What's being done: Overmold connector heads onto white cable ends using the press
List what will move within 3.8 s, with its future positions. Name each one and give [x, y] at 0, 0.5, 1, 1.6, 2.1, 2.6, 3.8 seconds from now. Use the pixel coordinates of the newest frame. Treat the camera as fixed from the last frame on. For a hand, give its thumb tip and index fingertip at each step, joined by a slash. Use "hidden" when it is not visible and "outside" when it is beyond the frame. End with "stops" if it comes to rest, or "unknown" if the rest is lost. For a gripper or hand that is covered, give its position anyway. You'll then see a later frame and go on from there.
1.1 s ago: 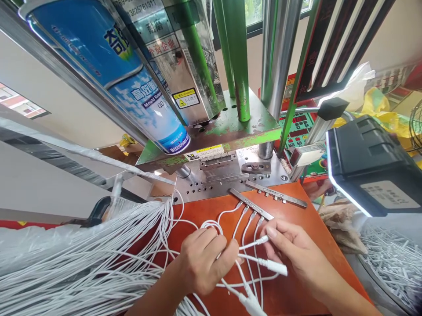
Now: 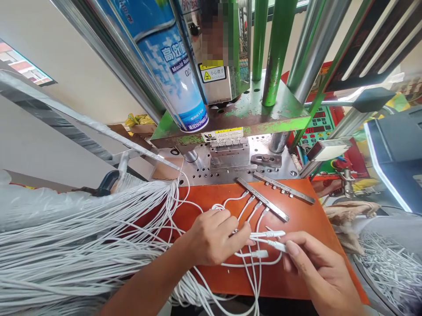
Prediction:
metal connector jig bar: [262, 199] [262, 199] [264, 204] [258, 183] hidden hidden hidden
bunch of white cables with connector ends: [254, 240] [248, 237] [98, 174] hidden hidden hidden hidden
bunch of white cables with connector ends: [251, 216] [251, 216] [251, 216] [252, 215] [237, 155] [237, 161] [236, 167]
left hand: [249, 238]/[248, 227] [250, 235]/[246, 225] [138, 168]/[86, 150] [270, 267]/[258, 249] [240, 166]/[238, 172] [212, 162]/[212, 151] [219, 156]/[221, 155]
right hand: [287, 242]/[281, 251] [266, 266]/[262, 267] [291, 229]/[285, 214] [279, 194]/[276, 194] [237, 129]/[239, 122] [237, 126]/[239, 118] [235, 155]/[236, 147]

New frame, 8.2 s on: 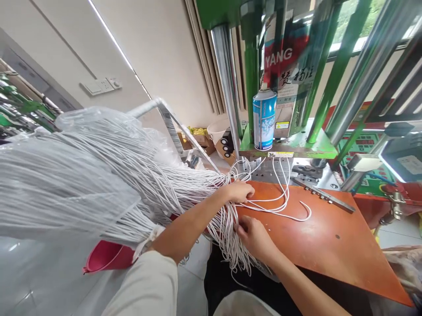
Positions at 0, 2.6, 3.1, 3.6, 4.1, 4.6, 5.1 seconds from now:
metal connector jig bar: [323, 195] [323, 195] [323, 195] [322, 201] [323, 208] stops
bunch of white cables with connector ends: [236, 215] [304, 232] [314, 219] [298, 209] [301, 216] [305, 209] [304, 212]
left hand: [250, 200]/[249, 197] [334, 221]/[321, 233] [334, 212]/[326, 224] [325, 204]/[314, 213] [333, 212]/[316, 221] [323, 200]/[315, 212] [322, 202]/[315, 213]
right hand: [237, 226]/[243, 233] [329, 256]/[340, 263] [331, 200]/[320, 196] [336, 214]/[332, 215] [335, 220]/[326, 214] stops

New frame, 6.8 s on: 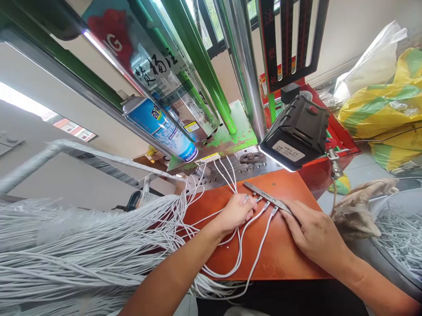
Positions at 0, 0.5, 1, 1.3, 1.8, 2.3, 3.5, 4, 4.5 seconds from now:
metal connector jig bar: [270, 199] [271, 202] [273, 202] [269, 201] [267, 203] [267, 209] [262, 209] stops
bunch of white cables with connector ends: [251, 221] [251, 222] [250, 222] [248, 223] [249, 226] stops
left hand: [260, 196]/[257, 210] [263, 197]/[258, 211] [250, 189]/[245, 201] [245, 196]/[243, 206] [251, 200]/[247, 214] [252, 202]/[247, 214] [256, 218]/[255, 224] [264, 228]/[262, 233] [265, 230]/[263, 233]
right hand: [284, 213]/[279, 210] [282, 217]/[274, 208] [283, 216]/[276, 205] [282, 216]/[275, 206] [281, 217]/[273, 209] [279, 226]/[272, 221] [275, 228]/[270, 225] [274, 225]/[275, 225] [273, 227]/[276, 229]

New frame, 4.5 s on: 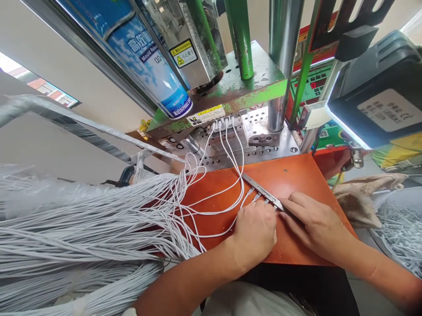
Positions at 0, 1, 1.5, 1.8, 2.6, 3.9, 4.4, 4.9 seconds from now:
metal connector jig bar: hidden hidden hidden hidden [239, 148] [262, 172] stops
bunch of white cables with connector ends: [229, 145] [211, 141] [212, 141] [211, 138] [181, 218] [234, 221] [235, 238] [221, 261]
bunch of white cables with connector ends: [256, 213] [247, 217] stops
left hand: [272, 216]/[269, 218] [213, 156]/[208, 139] [217, 153]/[211, 136] [219, 151]/[213, 134] [214, 189]/[225, 201] [224, 207]/[233, 205] [223, 222]/[233, 215] [217, 237]/[229, 224]
right hand: [282, 214]/[284, 216] [221, 123]/[222, 115] [217, 130]/[220, 119] unknown

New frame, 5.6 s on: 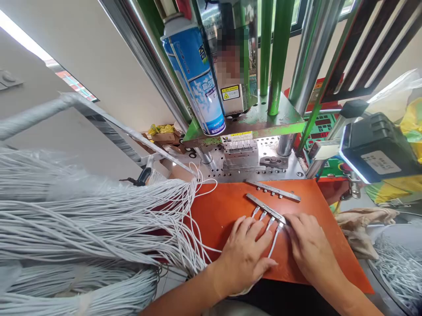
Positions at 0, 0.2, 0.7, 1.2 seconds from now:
metal connector jig bar: [269, 211] [267, 194] hidden hidden
bunch of white cables with connector ends: [260, 233] [265, 224] [240, 163] [239, 165]
left hand: [282, 272]/[277, 239] [276, 267]/[267, 249] [249, 160]/[245, 167] [236, 157]/[241, 149]
right hand: [289, 227]/[282, 219] [288, 202]/[281, 198] [247, 131]/[249, 125] [245, 142]/[242, 138]

